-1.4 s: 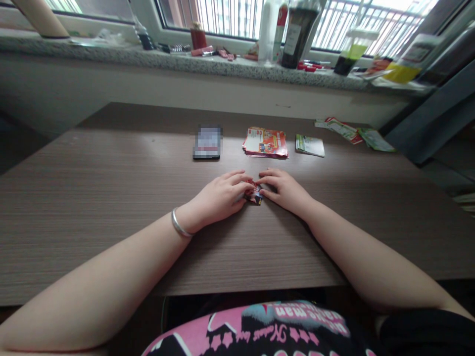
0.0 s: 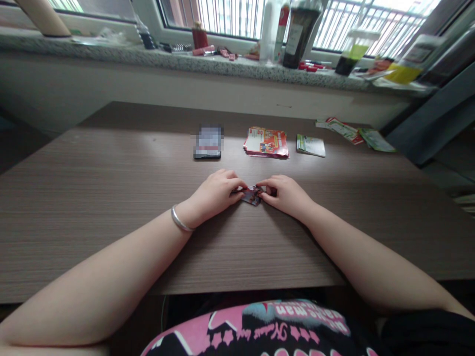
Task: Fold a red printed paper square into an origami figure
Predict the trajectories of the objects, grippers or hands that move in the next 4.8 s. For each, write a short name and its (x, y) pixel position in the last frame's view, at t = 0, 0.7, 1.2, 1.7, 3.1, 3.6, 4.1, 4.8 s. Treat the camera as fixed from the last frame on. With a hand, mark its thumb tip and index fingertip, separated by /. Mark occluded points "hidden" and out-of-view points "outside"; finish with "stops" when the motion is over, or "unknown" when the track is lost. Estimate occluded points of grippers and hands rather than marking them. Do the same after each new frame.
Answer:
left hand: (244, 193)/(246, 189) (246, 195)/(244, 195) (240, 191)/(238, 194) (232, 190)/(232, 193) (242, 191)/(240, 195) (247, 189)/(247, 190) (242, 194)/(245, 195) (241, 197)/(244, 199)
right hand: (261, 194)/(256, 189) (257, 197)/(257, 195) (260, 193)/(263, 195) (273, 193)/(272, 196) (265, 195)/(261, 194) (261, 194)/(261, 195) (262, 195)/(263, 197) (270, 195)/(263, 199)

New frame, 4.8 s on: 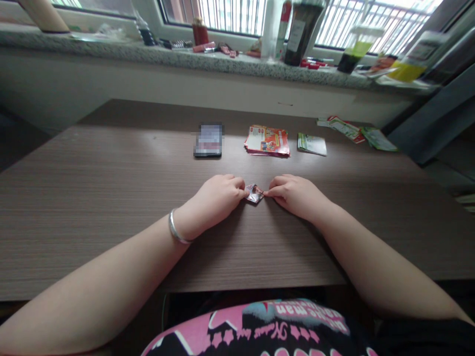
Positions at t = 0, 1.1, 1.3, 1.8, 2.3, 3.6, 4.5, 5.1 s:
folded red printed paper: (255, 194) (252, 194) (253, 191) (254, 189) (254, 189) (256, 188) (258, 183) (256, 187)
left hand: (242, 196)/(246, 198) (244, 189)/(250, 187) (248, 196)/(251, 190) (246, 197)/(252, 195) (243, 197)/(253, 194) (240, 189)/(248, 172) (255, 190)/(260, 184) (254, 189)/(261, 186)
right hand: (272, 195)/(265, 199) (260, 201)/(258, 200) (256, 203)/(258, 199) (258, 196)/(257, 193) (258, 191)/(255, 182) (264, 198)/(262, 192) (271, 186)/(273, 180) (261, 190)/(260, 192)

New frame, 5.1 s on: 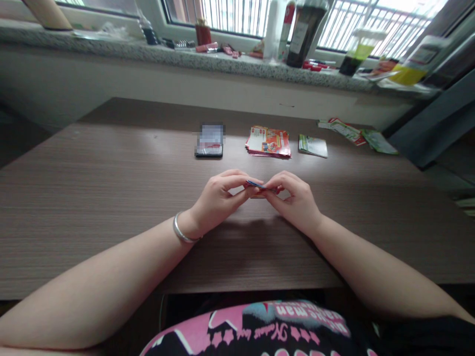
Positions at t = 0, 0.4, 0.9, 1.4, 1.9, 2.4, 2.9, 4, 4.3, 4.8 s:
folded red printed paper: (259, 188) (251, 196) (250, 199) (256, 192) (265, 184) (269, 179) (270, 182) (270, 180) (270, 179) (265, 178)
left hand: (258, 190)/(264, 187) (258, 187)/(261, 191) (246, 173)/(253, 178) (254, 189)/(257, 191) (257, 198)/(265, 190) (263, 205)/(273, 194) (258, 203)/(271, 194) (258, 199)/(271, 191) (257, 192)/(266, 189) (262, 185)/(259, 186)
right hand: (264, 191)/(263, 192) (254, 201)/(260, 202) (254, 201)/(260, 203) (258, 193)/(263, 186) (269, 182)/(266, 180) (267, 180)/(267, 170) (266, 166)/(271, 163) (273, 183)/(276, 172) (276, 179)/(276, 172) (268, 181)/(270, 176)

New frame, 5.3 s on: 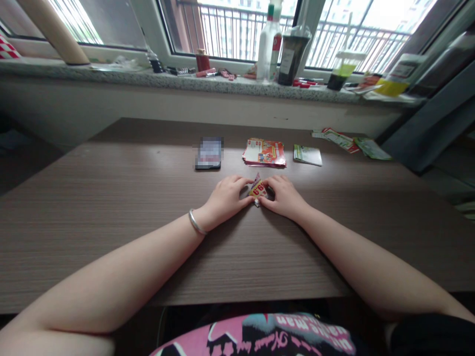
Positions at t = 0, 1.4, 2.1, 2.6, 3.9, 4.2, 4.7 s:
folded red printed paper: (258, 190) (257, 199) (258, 200) (258, 198) (256, 201) stops
left hand: (255, 198)/(253, 185) (248, 203)/(255, 202) (248, 206)/(252, 203) (250, 203)/(257, 200) (248, 201)/(255, 194) (246, 201)/(256, 205) (250, 210)/(259, 208)
right hand: (259, 198)/(260, 188) (267, 201)/(260, 203) (269, 202)/(264, 202) (266, 201)/(258, 191) (263, 205)/(262, 199) (267, 203)/(262, 203) (264, 207)/(259, 206)

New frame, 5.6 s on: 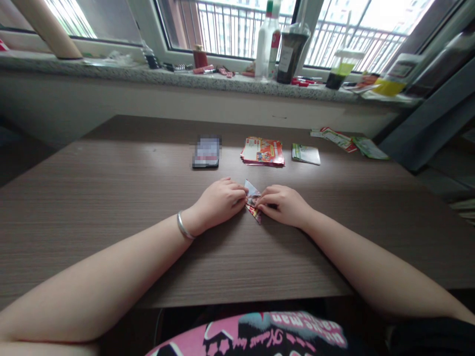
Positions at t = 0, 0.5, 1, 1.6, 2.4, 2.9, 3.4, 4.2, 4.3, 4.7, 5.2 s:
left hand: (246, 201)/(246, 203) (248, 200)/(249, 194) (249, 201)/(250, 192) (248, 199)/(249, 197) (247, 198)/(250, 200) (249, 201)/(250, 202) (245, 204)/(250, 202) (239, 203)/(245, 203) (240, 202)/(244, 203) (244, 209)/(250, 203) (247, 207)/(254, 202)
right hand: (258, 206)/(256, 210) (255, 203)/(255, 185) (254, 206)/(256, 180) (256, 203)/(257, 191) (258, 200)/(256, 202) (258, 202)/(255, 204) (260, 204)/(259, 204) (255, 211)/(263, 204) (257, 208)/(262, 200) (262, 197)/(260, 189) (256, 205)/(254, 204)

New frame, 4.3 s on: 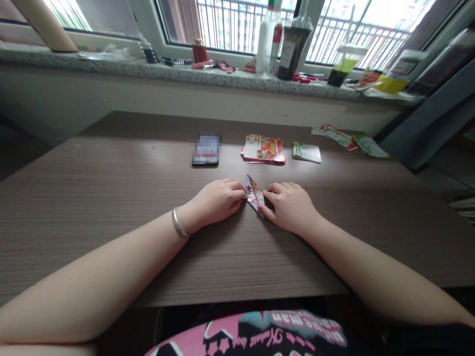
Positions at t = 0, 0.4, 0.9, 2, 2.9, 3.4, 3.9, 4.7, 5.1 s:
left hand: (242, 200)/(246, 200) (246, 206)/(252, 200) (249, 204)/(256, 200) (247, 199)/(245, 199) (252, 200)/(247, 201) (249, 199)/(244, 202) (247, 200)/(250, 200) (248, 203)/(254, 200) (245, 203)/(252, 201)
right hand: (259, 205)/(264, 198) (264, 194)/(261, 187) (258, 202)/(256, 201) (256, 203)/(256, 202) (256, 202)/(256, 202) (256, 200)/(261, 202) (257, 197)/(265, 201) stops

